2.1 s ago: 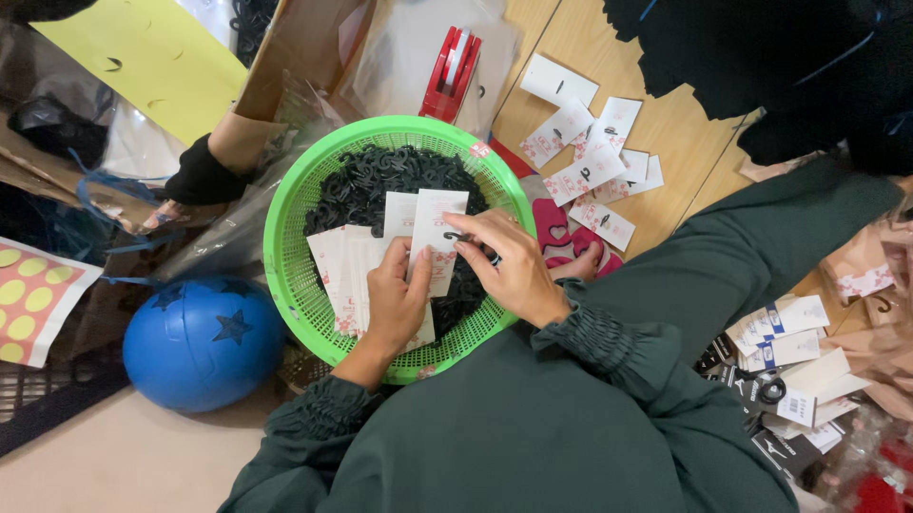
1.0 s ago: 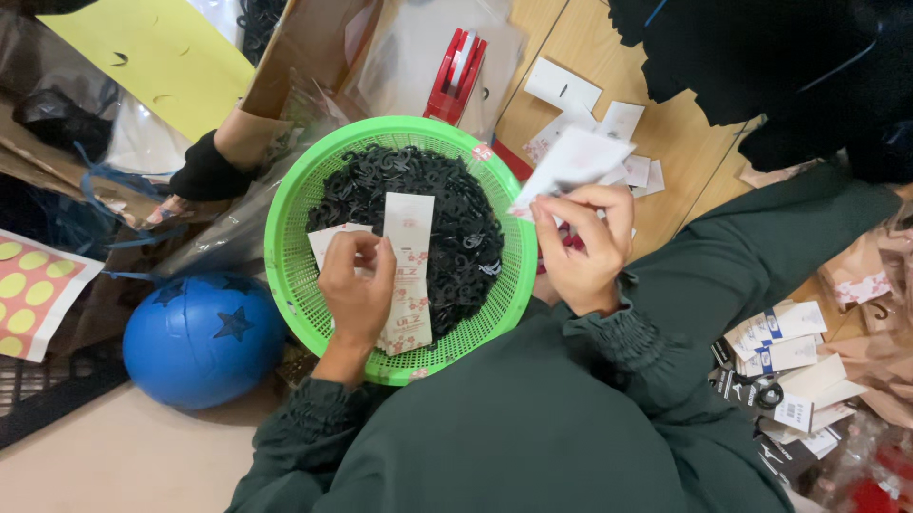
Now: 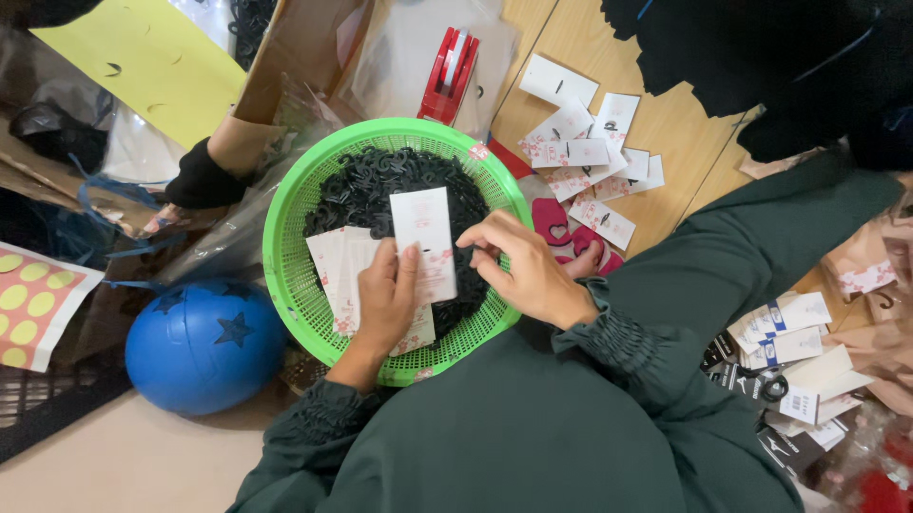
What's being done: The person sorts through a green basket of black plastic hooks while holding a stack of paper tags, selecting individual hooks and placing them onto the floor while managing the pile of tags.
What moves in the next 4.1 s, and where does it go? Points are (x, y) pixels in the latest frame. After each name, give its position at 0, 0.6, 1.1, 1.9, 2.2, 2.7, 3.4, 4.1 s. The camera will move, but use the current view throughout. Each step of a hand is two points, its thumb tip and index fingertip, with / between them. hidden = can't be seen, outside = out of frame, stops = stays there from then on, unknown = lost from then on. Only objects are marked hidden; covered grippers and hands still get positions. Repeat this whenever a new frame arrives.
stack of white floral paper tags: (351, 281) (351, 281) (351, 281) (391, 269) (393, 268) (388, 283) (388, 284) (366, 275)
white floral paper tag: (424, 245) (451, 253) (457, 250) (553, 119) stops
left hand: (406, 250)/(412, 261) (434, 264)/(444, 259) (421, 259)/(436, 240) (414, 291)/(392, 260) (408, 285)/(394, 270) (368, 256)/(343, 237) (407, 294)/(365, 241) (375, 260)/(328, 218)
right hand: (478, 252)/(463, 246) (460, 254)/(449, 253) (462, 257)/(457, 261) (465, 256)/(455, 254) (467, 252)/(453, 241) (446, 264)/(433, 234) (409, 282)/(396, 236) (391, 316)/(374, 239)

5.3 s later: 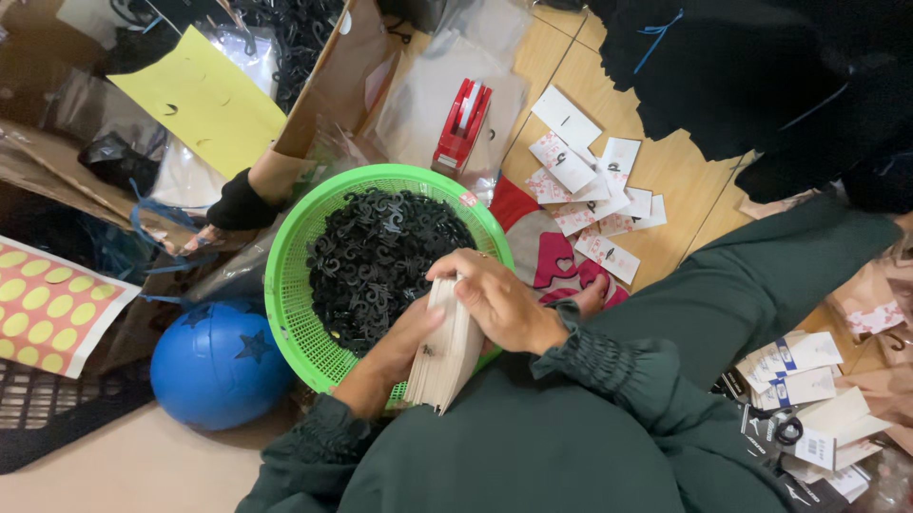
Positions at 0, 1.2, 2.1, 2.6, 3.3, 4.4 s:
stack of white floral paper tags: (447, 342) (436, 239) (378, 203) (312, 140) (383, 200) (363, 145)
white floral paper tag: hidden hidden hidden hidden (394, 251) (447, 253)
left hand: (446, 318)/(463, 290) (458, 304)/(461, 241) (415, 228)/(419, 226) (388, 251)/(376, 168) (399, 293)/(360, 249) (430, 253)/(436, 278)
right hand: (460, 286)/(428, 273) (491, 315)/(472, 291) (431, 308)/(411, 237) (449, 226)/(434, 229) (447, 251)/(449, 253) (447, 243)/(440, 243)

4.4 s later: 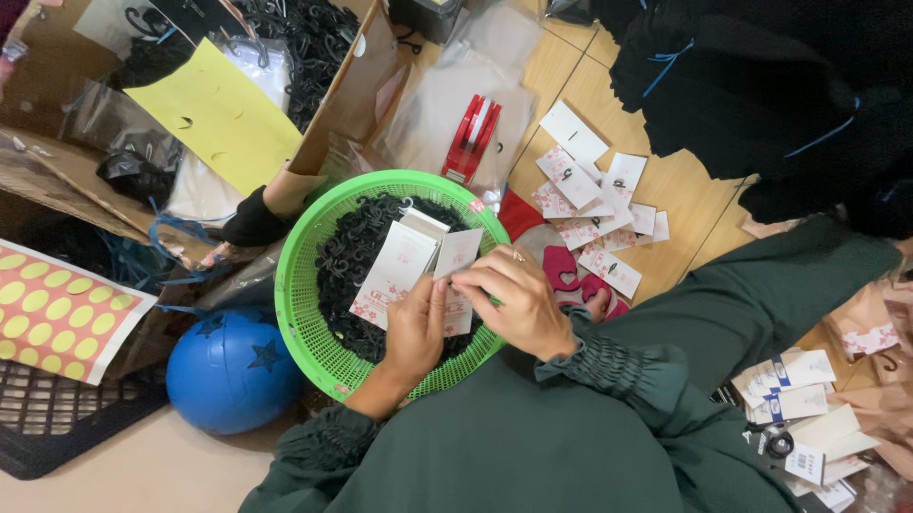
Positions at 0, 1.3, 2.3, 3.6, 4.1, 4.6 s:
white floral paper tag: (456, 279) (545, 158) stops
white floral paper tag: hidden (411, 266) (393, 266) (461, 286) (603, 184) (569, 189)
left hand: (441, 283)/(445, 306) (430, 299)/(387, 257) (388, 267)/(392, 273) (446, 297)/(457, 292) (418, 293)/(378, 269) (409, 278)/(409, 290)
right hand: (458, 279)/(452, 280) (462, 288)/(454, 282) (475, 291)/(468, 297) (456, 288)/(456, 289) (466, 272)/(462, 274) (452, 315)/(461, 307)

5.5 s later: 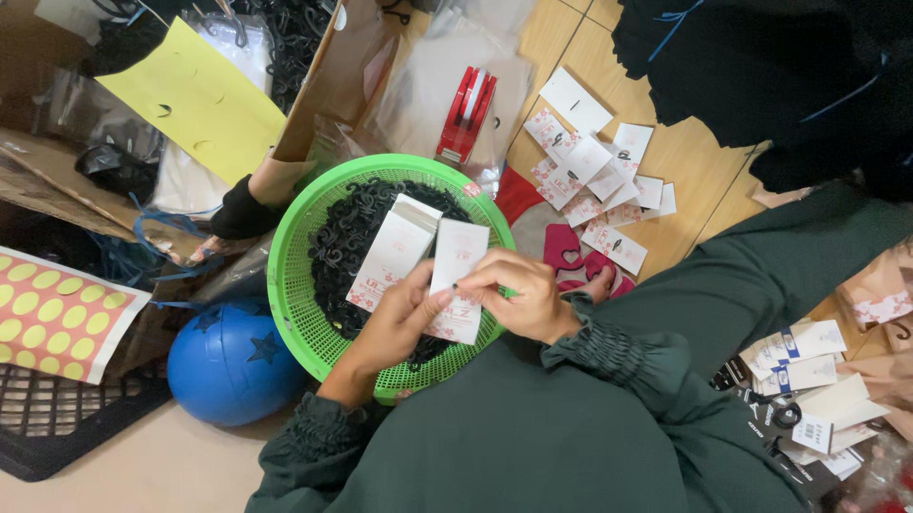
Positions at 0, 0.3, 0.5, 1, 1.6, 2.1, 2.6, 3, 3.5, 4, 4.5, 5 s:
white floral paper tag: (456, 281) (586, 177) (566, 194) (566, 194) (566, 194) hidden hidden hidden hidden hidden hidden hidden
white floral paper tag: (391, 261) (391, 261) (401, 255) (404, 254) (449, 266) (502, 235) (567, 216) stops
white floral paper tag: hidden hidden hidden hidden hidden hidden (402, 250) (397, 253) (447, 269) (409, 251) (452, 273) (579, 170)
left hand: (450, 292)/(461, 264) (404, 300)/(361, 248) (413, 290)/(369, 248) (423, 284)/(379, 259) (442, 290)/(446, 267) (434, 279)/(427, 245) (408, 290)/(372, 251) (410, 290)/(366, 241) (430, 280)/(444, 273) (385, 260)/(385, 266) (436, 281)/(453, 262) (427, 281)/(390, 242)
right hand: (455, 282)/(458, 285) (494, 236)/(484, 238) (450, 283)/(453, 288) (459, 285)/(450, 287) (457, 266)/(453, 268) (501, 242)/(502, 251) (447, 299)/(454, 301) (453, 312)/(457, 313) (459, 275)/(441, 265) (455, 257)/(444, 247) (448, 276)/(445, 280) (473, 257)/(466, 262)

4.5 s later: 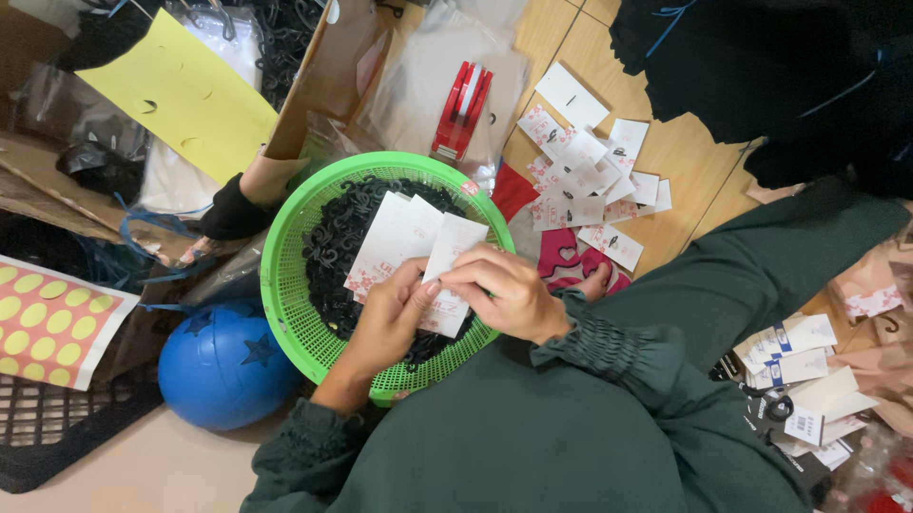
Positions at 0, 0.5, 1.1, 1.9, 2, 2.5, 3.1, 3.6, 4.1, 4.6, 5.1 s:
white floral paper tag: (451, 274) (578, 166) (584, 198) (584, 198) (584, 198) hidden hidden hidden hidden hidden hidden
white floral paper tag: hidden (407, 246) (400, 251) (459, 273) (464, 278) (599, 176) (563, 195) stops
white floral paper tag: hidden hidden hidden hidden hidden (388, 251) (382, 253) (388, 272) (420, 271) (450, 274) (531, 212)
left hand: (432, 280)/(450, 261) (422, 280)/(385, 241) (416, 266)/(380, 252) (433, 273)/(452, 265) (436, 272)/(459, 282) (415, 278)/(353, 230) (401, 279)/(370, 243) (411, 279)/(385, 267) (407, 274)/(410, 278) (435, 288)/(444, 286) (408, 269)/(396, 241)
right hand: (445, 277)/(442, 280) (470, 255)/(462, 261) (448, 270)/(446, 266) (451, 264)/(449, 272) (453, 272)/(455, 281) (503, 239)/(493, 241) (459, 286)/(465, 290) (453, 288)/(457, 289) (457, 281)/(449, 274) (455, 275)/(452, 279) (521, 237)/(515, 240)

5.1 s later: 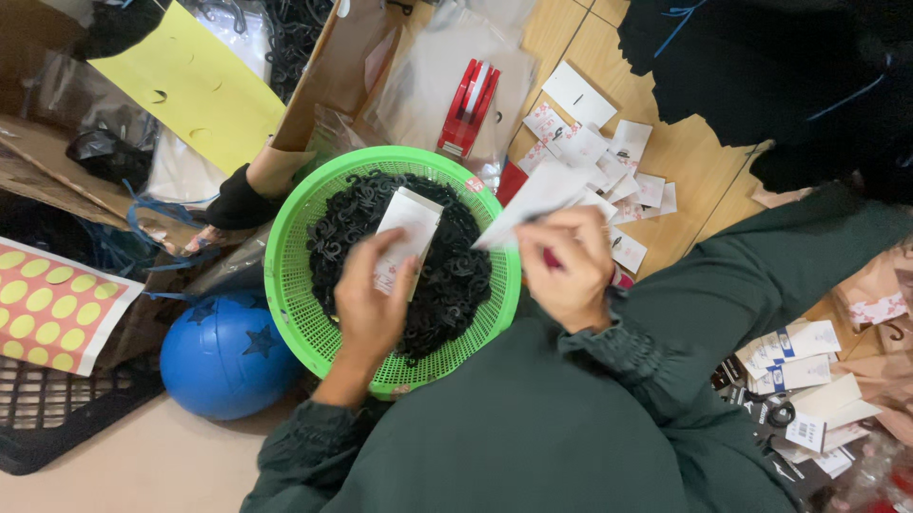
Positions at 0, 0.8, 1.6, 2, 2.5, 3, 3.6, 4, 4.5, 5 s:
white floral paper tag: (535, 204) (549, 144) stops
white floral paper tag: hidden (390, 244) (421, 259) (439, 268) (469, 274) (579, 217) stops
white floral paper tag: hidden hidden hidden hidden (397, 249) (428, 250) (421, 255) (431, 252) (414, 250) (444, 261)
small black plastic hook: hidden hidden (425, 267) (443, 270) hidden hidden hidden hidden hidden hidden
left hand: (411, 259)/(399, 231) (401, 266)/(367, 228) (407, 268)/(407, 268) (414, 262)/(431, 254) (448, 264)/(467, 262) (430, 269)/(420, 242) (423, 266)/(414, 261) (422, 262)/(420, 257) (399, 259)/(404, 256) (426, 270)/(434, 274)
right hand: (524, 228)/(518, 231) (461, 264)/(455, 265) (428, 264)/(424, 261) (456, 268)/(454, 278) (467, 273)/(465, 282) (459, 308)/(454, 288) (458, 281)/(456, 278) (468, 253)/(457, 247) (456, 276)/(451, 278) (448, 268)/(445, 263)

